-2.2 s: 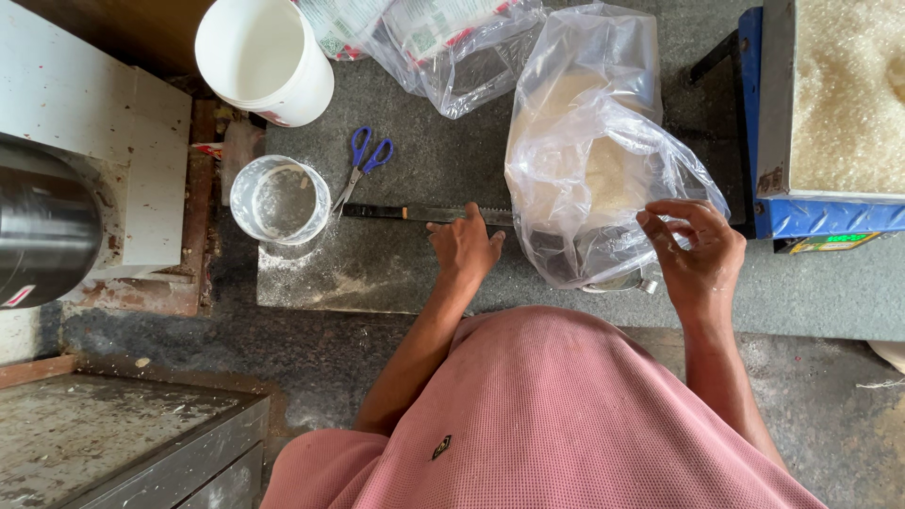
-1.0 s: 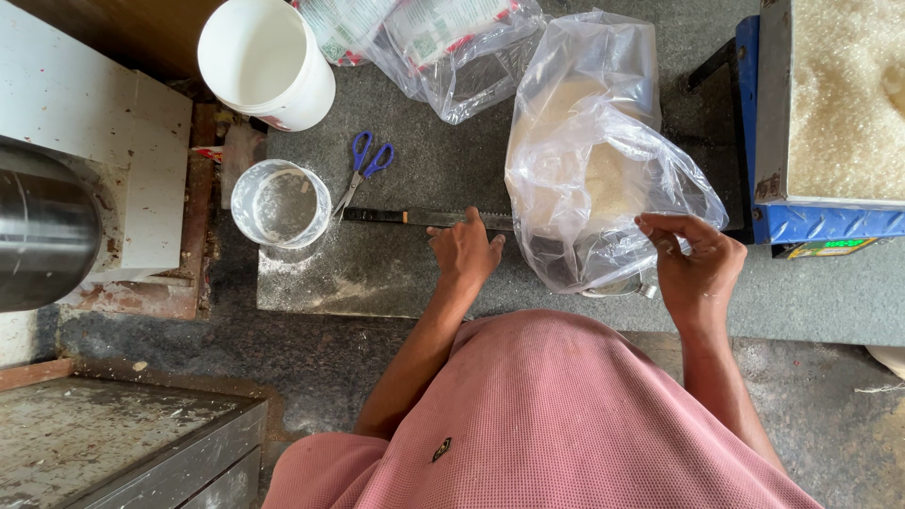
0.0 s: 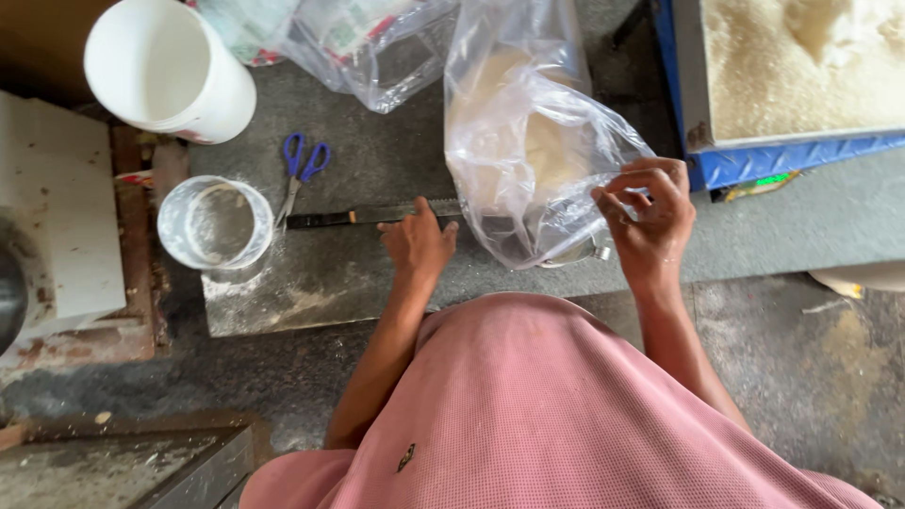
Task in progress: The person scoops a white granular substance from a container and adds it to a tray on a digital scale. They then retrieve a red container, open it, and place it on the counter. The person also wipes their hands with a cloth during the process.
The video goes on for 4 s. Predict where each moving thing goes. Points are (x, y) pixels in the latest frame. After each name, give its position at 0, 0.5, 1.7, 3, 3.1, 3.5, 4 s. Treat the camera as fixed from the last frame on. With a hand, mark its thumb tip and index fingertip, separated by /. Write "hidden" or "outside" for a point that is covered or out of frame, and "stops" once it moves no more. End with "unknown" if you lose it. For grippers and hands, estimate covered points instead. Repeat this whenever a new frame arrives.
left hand: (454, 227)/(419, 206) (447, 226)/(413, 206) (407, 205)/(370, 185) (479, 180)/(457, 182) (583, 144)/(561, 141) (688, 25)/(648, 37) (675, 34)/(620, 37)
right hand: (594, 196)/(611, 188) (594, 196)/(596, 179) (694, 254)/(705, 241) outside outside outside outside

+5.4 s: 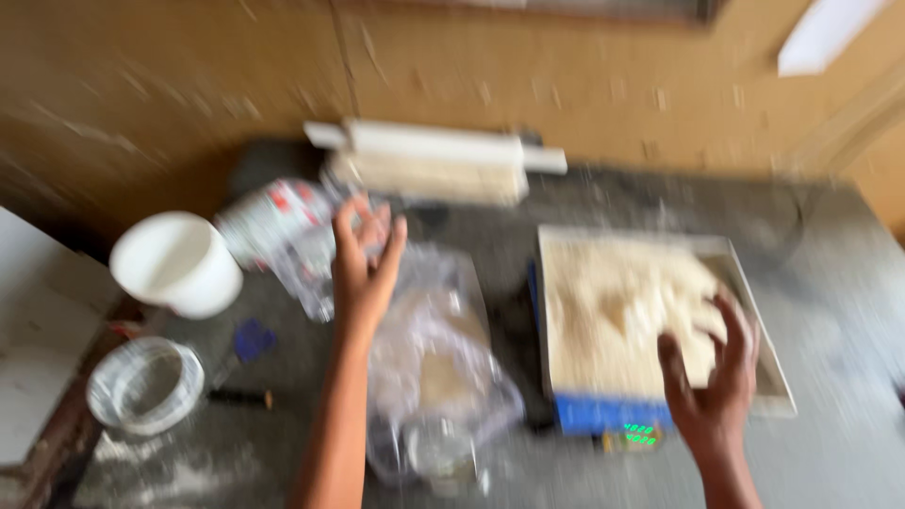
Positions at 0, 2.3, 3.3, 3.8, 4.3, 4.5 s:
red-lidded jar: hidden hidden (472, 432) (485, 453) (473, 450) (472, 451)
left hand: (403, 229)/(366, 201) outside (484, 469)/(458, 406) (495, 493)/(482, 471) (480, 481)/(478, 462) (477, 479)/(478, 460)

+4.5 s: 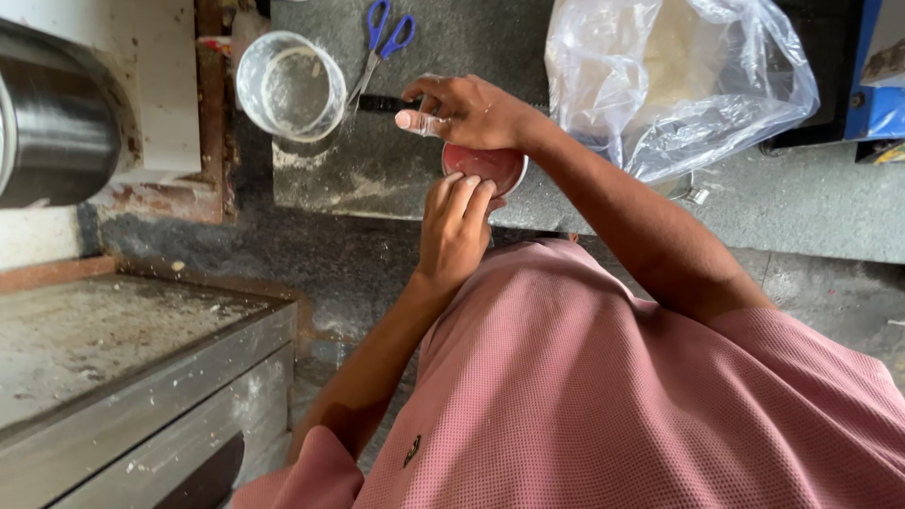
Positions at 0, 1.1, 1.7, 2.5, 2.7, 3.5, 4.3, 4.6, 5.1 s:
red-lidded jar: (484, 168) (482, 169) (472, 162) (477, 160) (478, 161) (481, 156) (483, 150) (479, 149) (474, 160)
left hand: (493, 199)/(491, 181) (495, 204)/(487, 184) (474, 199)/(476, 180) (468, 201)/(477, 180) (472, 199)/(477, 179) (463, 192)/(470, 173) (459, 188)/(467, 180) (469, 195)/(451, 186) (452, 185)/(437, 182)
right hand: (403, 124)/(409, 96) (426, 93)/(444, 94) (422, 83)/(442, 81) (440, 75)/(460, 74) (444, 74)/(466, 69) (455, 67)/(480, 58) (453, 69)/(478, 49) (454, 71)/(481, 51) (461, 80)/(481, 63)

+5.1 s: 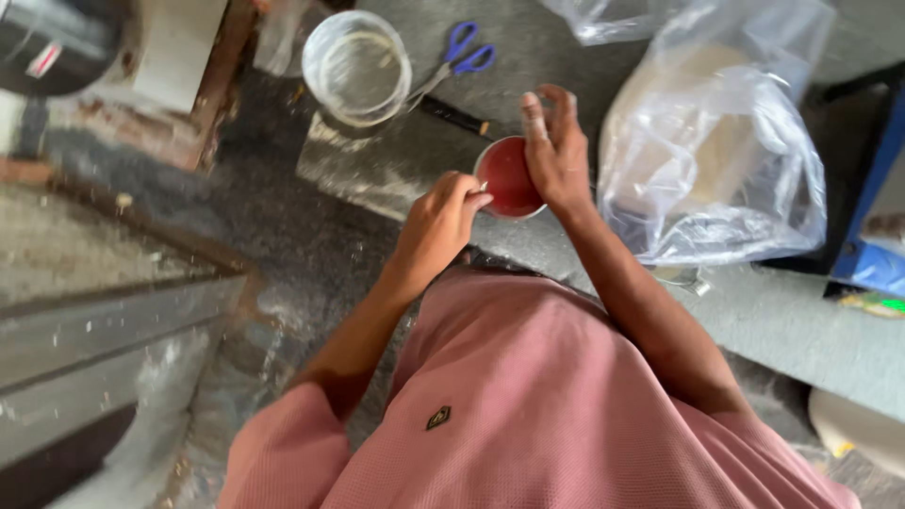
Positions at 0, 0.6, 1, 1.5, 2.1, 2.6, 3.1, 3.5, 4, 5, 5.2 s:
red-lidded jar: (511, 178) (502, 177) (490, 180) (498, 201) (544, 204) (560, 202) (552, 204) (530, 193) (526, 191) (509, 184) (515, 191)
clear plastic seal strip: (482, 187) (474, 177) (476, 147) (542, 120) (569, 173) (595, 176) (596, 204) (571, 201) (513, 248) (563, 138) (578, 238)
left hand: (484, 196)/(470, 188) (468, 193)/(460, 190) (464, 129)/(450, 127) (567, 74)/(554, 74) (560, 252)/(546, 146) (556, 249)/(563, 139) (544, 247)/(560, 151) (522, 238)/(541, 146) (511, 240)/(533, 132) (485, 227)/(511, 143) (487, 229)/(516, 147)
right hand: (524, 99)/(541, 89) (510, 115)/(545, 81) (515, 118)/(542, 85) (511, 138)/(514, 134) (582, 153)/(569, 164) (633, 144)/(606, 168) (621, 170)/(598, 196) (580, 184)/(574, 206) (513, 260)/(497, 292) (603, 89)/(615, 108) (602, 267)/(599, 266)

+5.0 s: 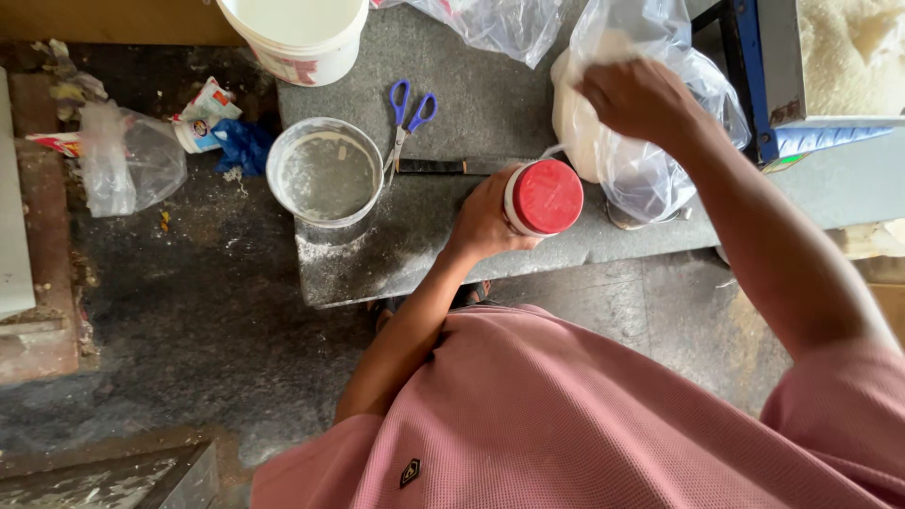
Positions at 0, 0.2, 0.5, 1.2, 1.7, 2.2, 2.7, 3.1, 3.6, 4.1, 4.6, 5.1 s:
red-lidded jar: (540, 199) (551, 198) (565, 203) (518, 194) (580, 205) (542, 205) (553, 223) (491, 240) (527, 252) (701, 370) outside outside
clear plastic seal strip: (563, 141) (613, 208) (635, 318) (570, 57) (201, 189) hidden hidden hidden hidden hidden hidden hidden
left hand: (537, 242)/(526, 168) (540, 243)/(531, 168) (552, 245)/(543, 174) (552, 234)/(526, 180) (546, 229)/(522, 176) (556, 236)/(539, 185) (545, 259)/(521, 189) (495, 278)/(439, 207) (517, 287)/(481, 216) (620, 331)/(633, 292) (885, 372)/(863, 354) outside
right hand: (579, 91)/(591, 98) (649, 220)/(642, 220) (672, 372)/(664, 367) (524, 239)/(526, 137) (222, 359)/(214, 338) (492, 212)/(531, 154) (547, 187)/(579, 154) (518, 173)/(510, 182) (568, 178)/(527, 183) (653, 393)/(681, 310) outside outside

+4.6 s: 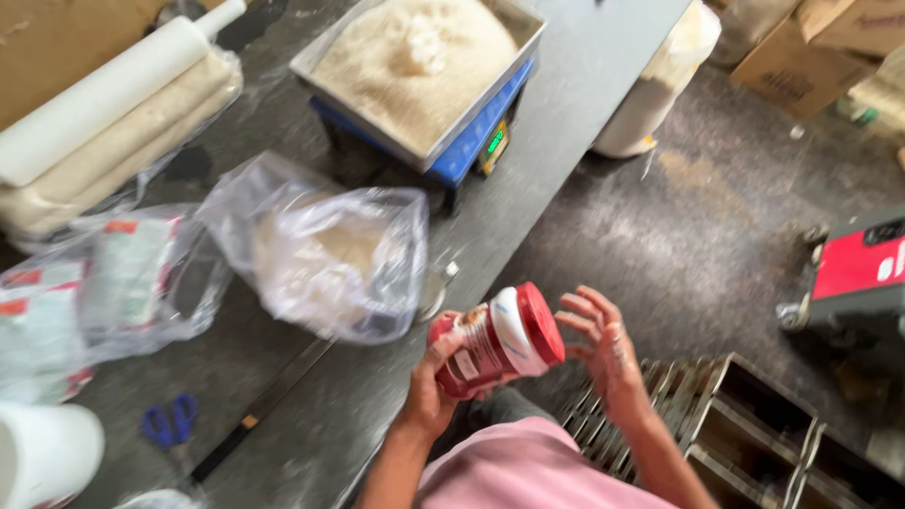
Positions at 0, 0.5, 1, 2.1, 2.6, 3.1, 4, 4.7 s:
red-lidded jar: (496, 341) (614, 202) (525, 45) (409, 16) (409, 16) hidden hidden hidden
purple striped cloth: hidden (557, 37) (557, 37) (473, 86) (440, 210) (437, 344) outside outside
left hand: (451, 339)/(464, 321) (589, 246)/(568, 232) (562, 100)/(525, 76) (499, 113)/(483, 135) (493, 188)/(486, 216) (492, 346)/(481, 350) outside outside
right hand: (616, 328)/(581, 291) (674, 179)/(639, 186) outside (464, 19)/(465, 22) (450, 109)/(448, 122) (457, 298)/(451, 319) outside outside

